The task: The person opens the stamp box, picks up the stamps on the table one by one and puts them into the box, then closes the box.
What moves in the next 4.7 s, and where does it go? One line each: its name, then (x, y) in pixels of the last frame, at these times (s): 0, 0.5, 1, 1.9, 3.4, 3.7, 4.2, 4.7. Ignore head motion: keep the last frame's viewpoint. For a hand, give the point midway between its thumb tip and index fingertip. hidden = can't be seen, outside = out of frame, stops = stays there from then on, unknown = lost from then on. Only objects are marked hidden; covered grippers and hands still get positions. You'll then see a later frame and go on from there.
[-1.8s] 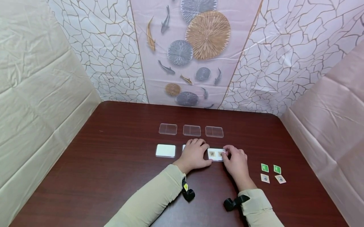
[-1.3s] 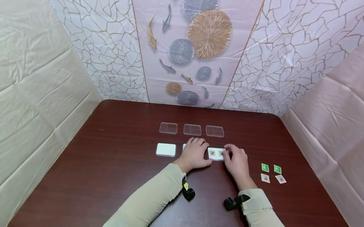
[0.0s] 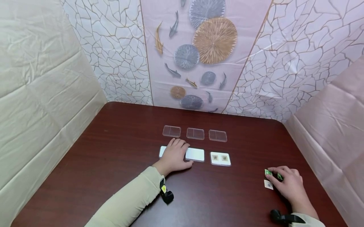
green stamp: (268, 173) (269, 173) (266, 167) (266, 163) (206, 148) (196, 149) (189, 151) (190, 152)
right hand: (270, 171) (270, 172) (268, 167) (270, 162) (210, 144) (200, 145) (194, 147) (193, 147)

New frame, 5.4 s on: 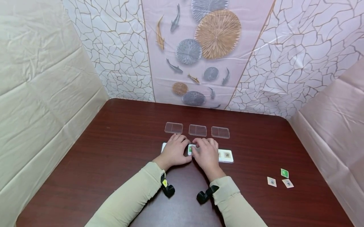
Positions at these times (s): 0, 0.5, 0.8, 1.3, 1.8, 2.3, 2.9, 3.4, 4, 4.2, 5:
green stamp: (284, 173) (284, 173) (284, 173) (284, 172) (284, 172) (284, 169) (282, 167) (262, 153) (230, 147) (221, 146) (202, 150)
right hand: (197, 144) (227, 145) (252, 149) (285, 164) (285, 170) (287, 168) (287, 162) (267, 150) (235, 144) (227, 144) (206, 147)

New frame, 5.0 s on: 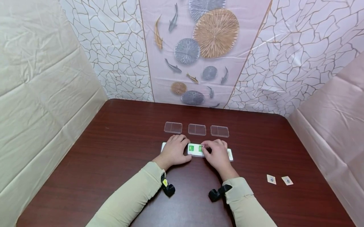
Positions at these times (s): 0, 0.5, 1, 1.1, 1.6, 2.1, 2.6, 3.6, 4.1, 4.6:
beige stamp: (271, 180) (271, 180) (271, 180) (271, 180) (271, 180) (271, 179) (270, 179) (259, 162) (229, 145) (196, 141)
white stamp box base: (163, 146) (163, 146) (163, 146) (163, 146) (163, 146) (171, 148) stops
left hand: (193, 148) (193, 148) (193, 148) (193, 148) (189, 147) (178, 147) (170, 147) (169, 146) (170, 146) (167, 145)
right hand: (205, 146) (205, 146) (206, 146) (207, 145) (225, 144) (258, 155) (273, 175) (263, 162) (234, 144) (201, 140)

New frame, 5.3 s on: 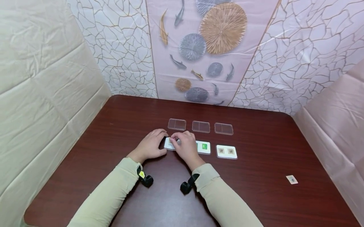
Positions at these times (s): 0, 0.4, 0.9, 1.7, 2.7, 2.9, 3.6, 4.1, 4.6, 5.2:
beige stamp: (292, 180) (292, 180) (292, 180) (292, 180) hidden hidden (292, 177) (291, 174) (288, 161) (248, 141)
right hand: (175, 138) (173, 139) (172, 138) (197, 136) (280, 159) (288, 165) (293, 176) (295, 171) (294, 157) (254, 140)

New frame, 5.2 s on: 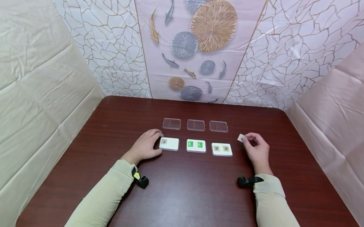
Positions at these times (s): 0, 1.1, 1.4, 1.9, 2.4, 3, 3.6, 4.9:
beige stamp: (242, 138) (199, 134) (188, 136) (174, 141) stops
clear plastic lid: (172, 124) (172, 124) (172, 124) (172, 124) (172, 124) (172, 124) (171, 123) (170, 134)
right hand: (248, 137) (205, 133) (193, 134) (179, 138) (178, 140) (178, 138) (176, 123) (175, 134)

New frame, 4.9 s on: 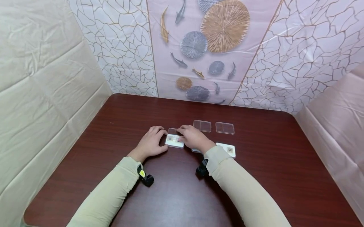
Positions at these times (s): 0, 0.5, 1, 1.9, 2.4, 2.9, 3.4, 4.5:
white stamp box base: (175, 141) (175, 141) (174, 141) (175, 140) (173, 136) (175, 136) (168, 134) (168, 134)
clear plastic lid: (176, 134) (175, 138) (174, 140) (175, 140) (173, 135) (175, 136) (168, 134) (168, 134)
clear plastic lid: (202, 126) (202, 126) (202, 126) (202, 126) (202, 126) (202, 126) (202, 125) (203, 136)
left hand: (170, 140) (170, 139) (171, 139) (172, 139) (171, 135) (178, 134) (197, 143) (197, 144)
right hand: (181, 134) (180, 138) (179, 140) (180, 141) (178, 137) (196, 122) (203, 125) (204, 138)

